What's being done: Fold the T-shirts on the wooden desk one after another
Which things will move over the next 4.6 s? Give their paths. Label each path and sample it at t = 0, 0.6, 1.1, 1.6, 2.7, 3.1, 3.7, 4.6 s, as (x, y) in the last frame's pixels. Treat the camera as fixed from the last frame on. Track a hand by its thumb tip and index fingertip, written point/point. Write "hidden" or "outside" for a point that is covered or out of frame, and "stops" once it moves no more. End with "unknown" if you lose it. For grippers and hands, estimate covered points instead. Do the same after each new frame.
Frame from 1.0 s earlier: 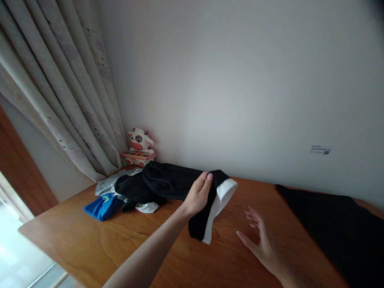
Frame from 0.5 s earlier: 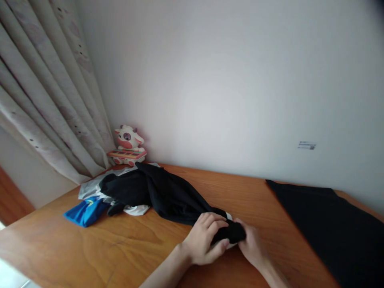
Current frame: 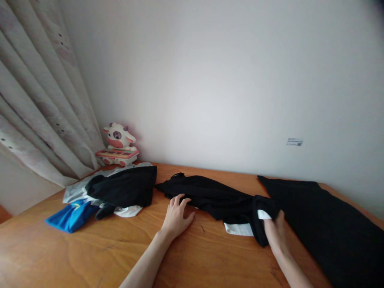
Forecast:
black T-shirt with white trim and red logo: (219, 202) (207, 205) (214, 210) (224, 225) (226, 231) (212, 226) (212, 221) (220, 221)
left hand: (191, 211)/(191, 199) (183, 205)/(187, 199) (210, 235)/(221, 226) (201, 209)/(199, 205) (206, 227)/(199, 197) (180, 194)/(173, 187) (178, 195)/(172, 190) (179, 192)/(178, 191)
right hand: (261, 211)/(265, 203) (244, 229)/(239, 209) (225, 226)/(224, 221) (245, 206)/(237, 207) (252, 206)/(244, 203) (240, 213)/(230, 209) (246, 206)/(241, 211) (253, 211)/(250, 204)

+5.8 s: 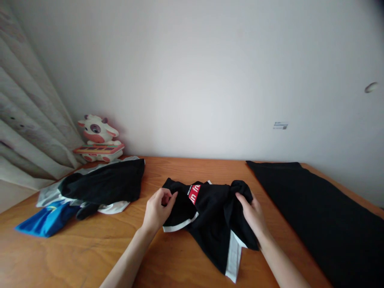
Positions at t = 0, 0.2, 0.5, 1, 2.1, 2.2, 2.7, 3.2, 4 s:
black T-shirt with white trim and red logo: (213, 214) (219, 210) (215, 204) (211, 209) (198, 217) (199, 217) (205, 217) (206, 231) (208, 232)
left hand: (177, 198)/(172, 197) (185, 217)/(191, 202) (166, 188)/(167, 184) (171, 195)/(171, 186) (162, 185)/(160, 186) (175, 191)/(170, 189) (198, 222)/(187, 194) (192, 233)/(194, 234) (195, 228)/(188, 238)
right hand: (237, 193)/(236, 188) (246, 190)/(245, 188) (254, 190)/(251, 187) unknown

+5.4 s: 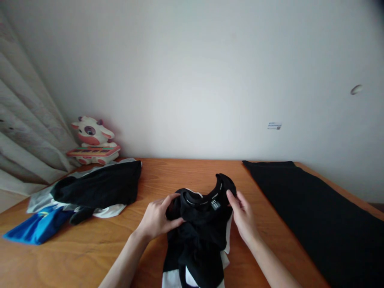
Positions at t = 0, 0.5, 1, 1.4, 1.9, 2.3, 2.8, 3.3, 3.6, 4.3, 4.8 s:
black T-shirt with white trim and red logo: (201, 236) (201, 222) (202, 223) (201, 217) (202, 220) (202, 227) (195, 210) (195, 211) (192, 206) (194, 209) (195, 208)
left hand: (183, 217)/(179, 202) (153, 191)/(155, 186) (163, 190)/(166, 183) (157, 205)/(152, 195) (161, 201)/(166, 201) (163, 211)/(166, 207) (176, 201)/(176, 196) (172, 202)/(177, 198) (160, 191)/(161, 186) (182, 212)/(180, 214) (185, 211)/(183, 218)
right hand: (228, 193)/(225, 193) (232, 201)/(233, 199) (233, 205)/(228, 198) (258, 195)/(259, 184) (246, 196)/(245, 195) (254, 209)/(247, 205) (230, 198)/(230, 192) (226, 204)/(224, 201) (245, 191)/(246, 186) (207, 218)/(211, 221) (217, 202)/(216, 202)

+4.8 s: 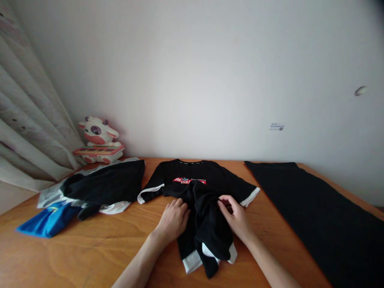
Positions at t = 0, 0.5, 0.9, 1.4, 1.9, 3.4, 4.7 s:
black T-shirt with white trim and red logo: (198, 206) (200, 205) (201, 198) (203, 199) (200, 198) (196, 216) (196, 216)
left hand: (188, 209)/(186, 216) (193, 202)/(189, 212) (167, 189)/(172, 190) (191, 202)/(184, 195) (175, 193)/(176, 188) (205, 249)/(206, 244) (176, 189)/(175, 192)
right hand: (220, 201)/(218, 201) (204, 218)/(210, 216) (237, 197)/(229, 196) (225, 205)/(220, 199) (228, 203)/(222, 197) (249, 196)/(246, 192) (230, 187)/(232, 185)

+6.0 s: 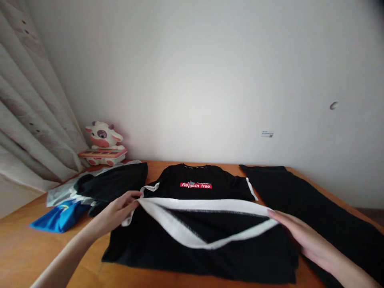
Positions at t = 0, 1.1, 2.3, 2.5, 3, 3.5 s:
left hand: (137, 204)/(137, 204) (152, 234)/(151, 230) (207, 198)/(203, 190) (209, 199)/(204, 190) (210, 195)/(206, 187) (232, 188)/(228, 181)
right hand: (271, 214)/(263, 219) (255, 241)/(255, 236) (253, 191)/(257, 190) (249, 189)/(258, 190) (257, 187)/(257, 187) (259, 184)/(261, 187)

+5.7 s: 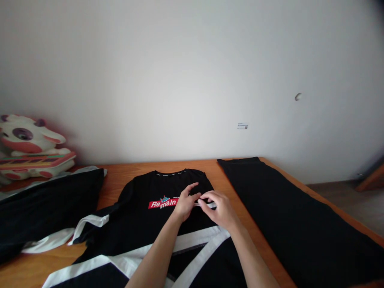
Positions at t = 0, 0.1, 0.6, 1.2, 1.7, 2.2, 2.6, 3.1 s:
black T-shirt with white trim and red logo: (159, 228) (160, 229) (160, 231) (163, 233) (164, 235) stops
left hand: (201, 190)/(198, 184) (201, 195)/(200, 185) (191, 195)/(192, 188) (203, 221)/(198, 225) (207, 229)/(210, 221) (208, 222)/(211, 221) (202, 219)/(206, 214) (183, 199)/(190, 196)
right hand: (202, 201)/(201, 201) (216, 189)/(213, 194) (213, 204)/(212, 207) (221, 239)/(222, 230) (228, 239)/(236, 251) (216, 224)/(222, 223) (222, 230)/(216, 223) (222, 229)/(216, 220)

